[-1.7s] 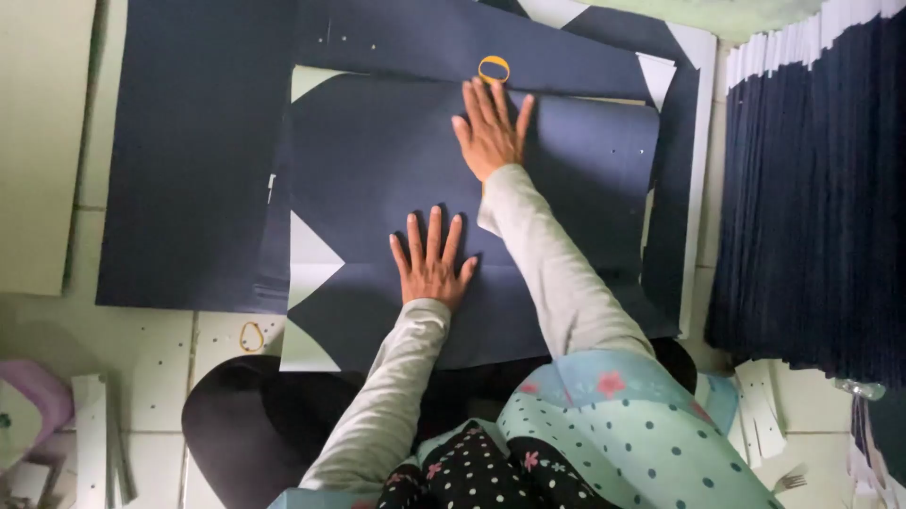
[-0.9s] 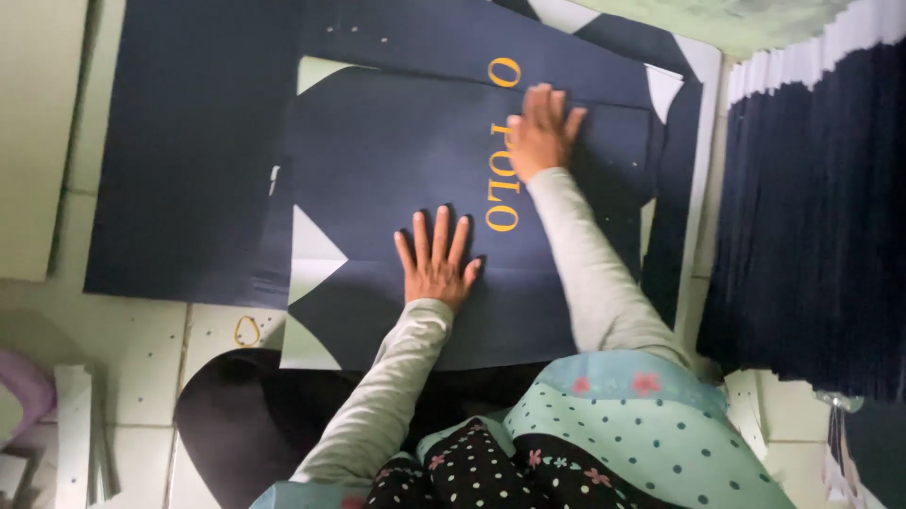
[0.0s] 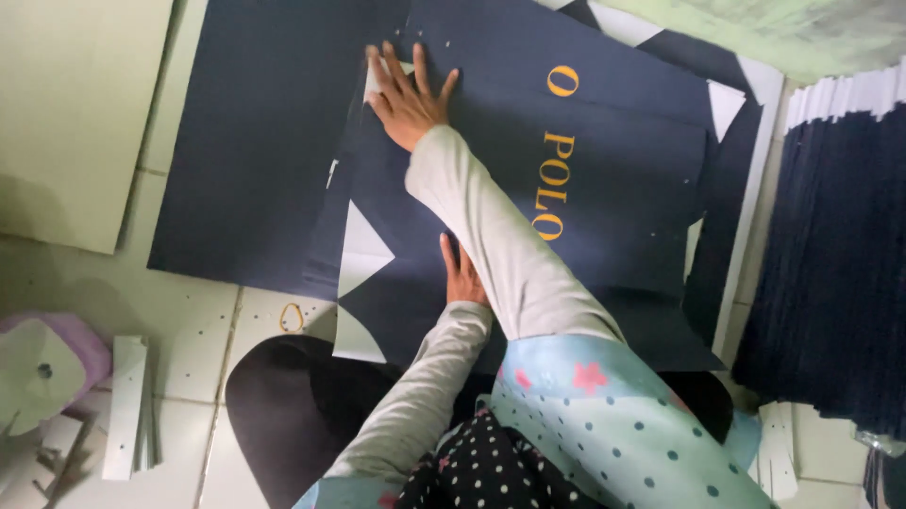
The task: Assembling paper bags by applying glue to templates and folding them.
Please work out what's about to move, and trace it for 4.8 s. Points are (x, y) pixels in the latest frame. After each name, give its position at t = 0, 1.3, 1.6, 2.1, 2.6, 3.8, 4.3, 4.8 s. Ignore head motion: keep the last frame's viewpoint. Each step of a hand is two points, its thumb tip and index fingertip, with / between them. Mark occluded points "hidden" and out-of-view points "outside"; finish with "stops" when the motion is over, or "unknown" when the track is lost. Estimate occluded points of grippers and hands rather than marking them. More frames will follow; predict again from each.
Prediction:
navy POLO paper bag: (521, 219) (514, 176) (521, 179) (537, 189) (507, 185) (502, 215) (503, 220) (507, 222)
left hand: (499, 272)/(498, 239) (356, 206)/(314, 185) (355, 194)/(346, 196) (352, 189)/(344, 195) (347, 233)/(332, 249) (347, 256)/(334, 235) (335, 253)/(339, 210) (441, 281)/(451, 243)
right hand: (373, 94)/(375, 52) (675, 212)/(674, 220) (696, 214)/(683, 218) (729, 222)/(738, 214) (559, 256)/(568, 222) (529, 282)/(513, 273) stops

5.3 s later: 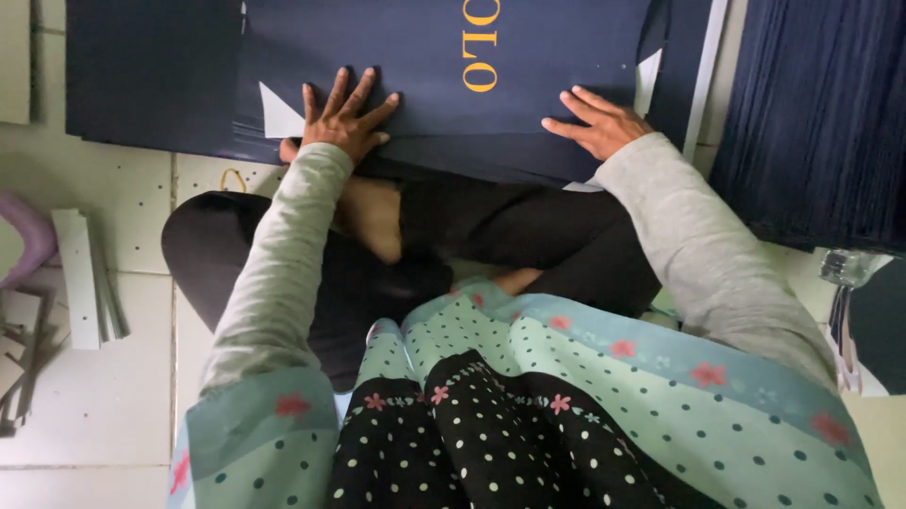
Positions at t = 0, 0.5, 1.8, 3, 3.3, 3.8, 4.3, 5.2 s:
navy POLO paper bag: (453, 64) (443, 61) (430, 43) (457, 49) (457, 53) (466, 38) (475, 33) (490, 21)
left hand: (384, 140)/(396, 96) (420, 140)/(417, 91) (487, 123)/(477, 72) (322, 123)/(348, 92) (325, 119)/(350, 98) (329, 105)/(321, 75) (327, 87)/(324, 79) (404, 104)/(395, 84)
right hand: (580, 135)/(548, 125) (568, 131)/(556, 128) (634, 135)/(640, 92) (587, 115)/(555, 79) (476, 113)/(435, 94) (379, 120)/(331, 86) (578, 128)/(565, 96) (490, 118)/(517, 99)

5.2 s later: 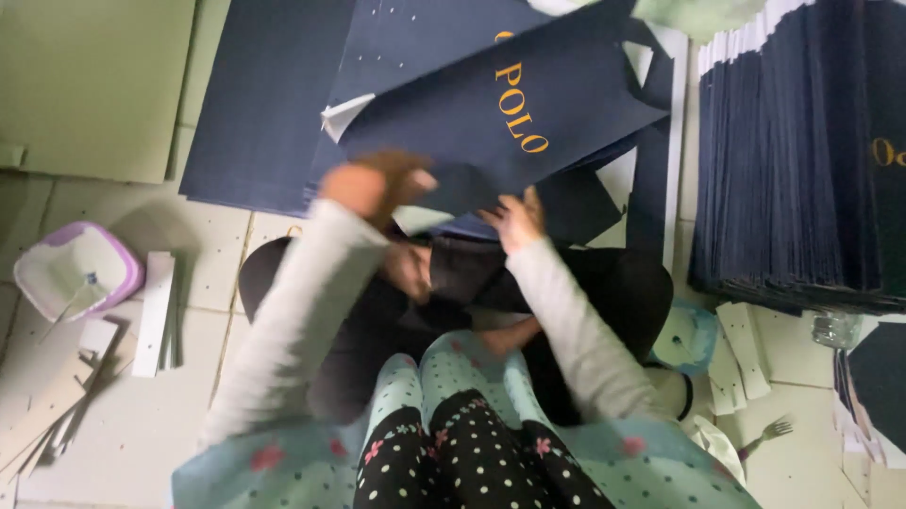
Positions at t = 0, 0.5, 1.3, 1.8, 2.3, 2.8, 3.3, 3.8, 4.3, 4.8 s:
navy POLO paper bag: (503, 113) (450, 152) (441, 132) (455, 126) (466, 139) (458, 144) (469, 128) (471, 133) (473, 132) (465, 141)
left hand: (427, 183)/(420, 166) (373, 164)/(344, 131) (442, 192)/(428, 149) (305, 126)/(264, 81) (339, 127)/(306, 110) (328, 137)/(315, 95) (278, 106)/(306, 116) (328, 147)/(309, 118) (328, 144)/(308, 119) (411, 200)/(412, 152)
right hand: (501, 193)/(525, 176) (549, 150)/(536, 143) (425, 142)/(416, 107) (439, 175)/(417, 146) (476, 172)/(458, 149) (495, 160)/(485, 137) (460, 201)/(435, 177) (462, 206)/(434, 186) (459, 206)/(436, 185) (477, 222)/(457, 197)

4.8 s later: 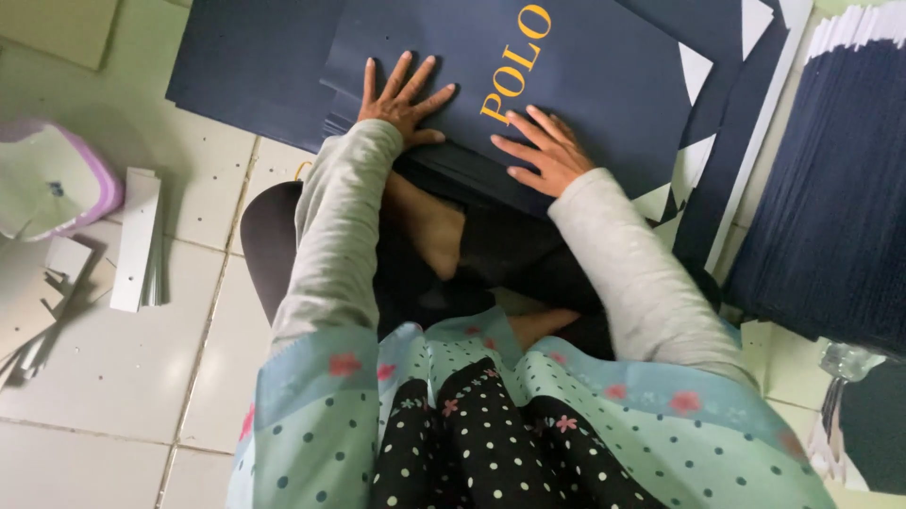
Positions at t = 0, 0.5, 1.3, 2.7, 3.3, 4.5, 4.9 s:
navy POLO paper bag: (512, 78) (520, 84) (516, 75) (508, 62) (509, 53) (501, 53) (504, 43)
left hand: (443, 139)/(450, 85) (445, 134)/(456, 82) (359, 87)/(368, 47) (354, 88)/(338, 48) (419, 115)/(433, 79) (547, 148)/(546, 89) (549, 146)/(546, 90)
right hand: (513, 171)/(495, 140) (617, 208)/(598, 190) (609, 199)/(583, 166) (520, 166)/(487, 144) (587, 176)/(588, 176) (656, 195)/(622, 172) (608, 173)/(608, 174)

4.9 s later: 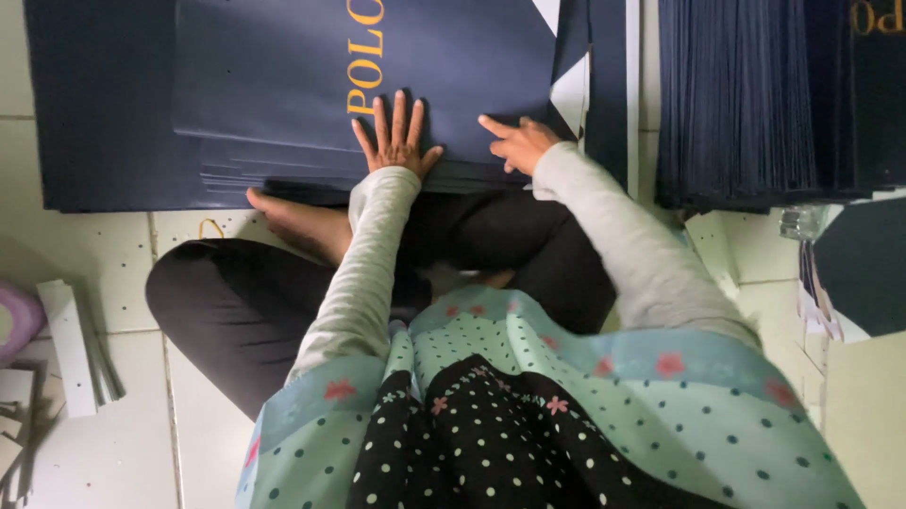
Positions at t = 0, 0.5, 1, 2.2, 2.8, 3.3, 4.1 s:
navy POLO paper bag: (365, 71) (378, 69) (367, 64) (375, 68) (397, 74) (366, 71) (367, 74)
left hand: (441, 149)/(419, 101) (265, 115)/(224, 76) (420, 140)/(360, 93) (425, 136)/(363, 97) (383, 139)/(361, 115) (423, 141)/(357, 101) (382, 134)/(367, 100)
right hand: (505, 157)/(506, 158) (507, 187)/(496, 154) (431, 153)/(436, 146) (513, 32)/outside outside (406, 12)/outside (430, 181)/(422, 148)

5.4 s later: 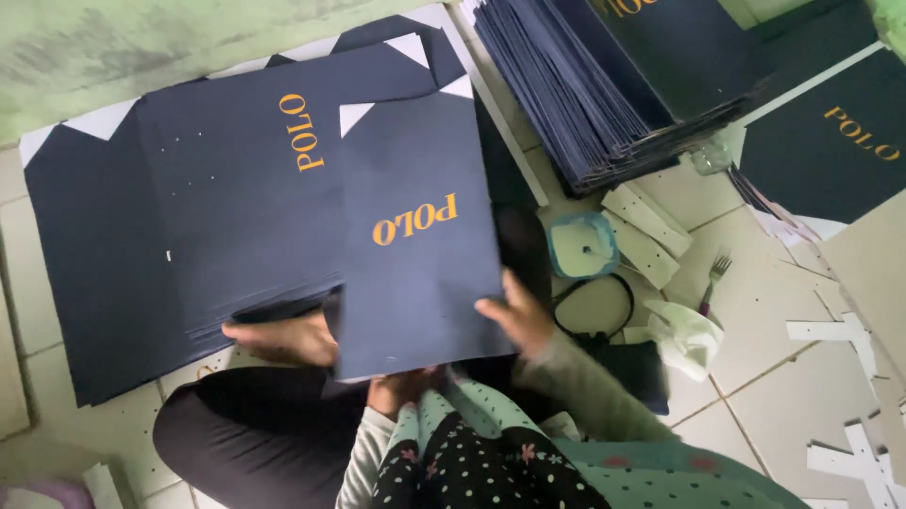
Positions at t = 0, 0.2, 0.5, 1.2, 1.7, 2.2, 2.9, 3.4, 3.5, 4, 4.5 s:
navy POLO paper bag: (418, 233) (475, 223) (484, 204) (667, 11) (661, 2) outside (611, 8) stops
navy POLO paper bag: (290, 184) (290, 184) (290, 184) (290, 184) (290, 184) (290, 184) (290, 184) (290, 184) (320, 141) (278, 114) (325, 158)
left hand: (408, 365)/(420, 351) (346, 349)/(386, 323) (450, 326)/(426, 296) (579, 132)/(570, 110) (624, 124)/(577, 87) (606, 101)/(561, 77) (288, 272)/(251, 262) (266, 282)/(219, 280) (266, 281)/(222, 280) (230, 218)/(223, 191) (391, 294)/(369, 249)
right hand: (470, 305)/(484, 264) (555, 279)/(564, 225) (592, 261)/(590, 214) (752, 90)/(757, 85) (729, 118)/(776, 134) (680, 117)/(746, 121) (462, 164)/(473, 163) (486, 173)/(495, 155) (489, 167)/(488, 153) (511, 178)/(507, 172) (615, 196)/(610, 187)

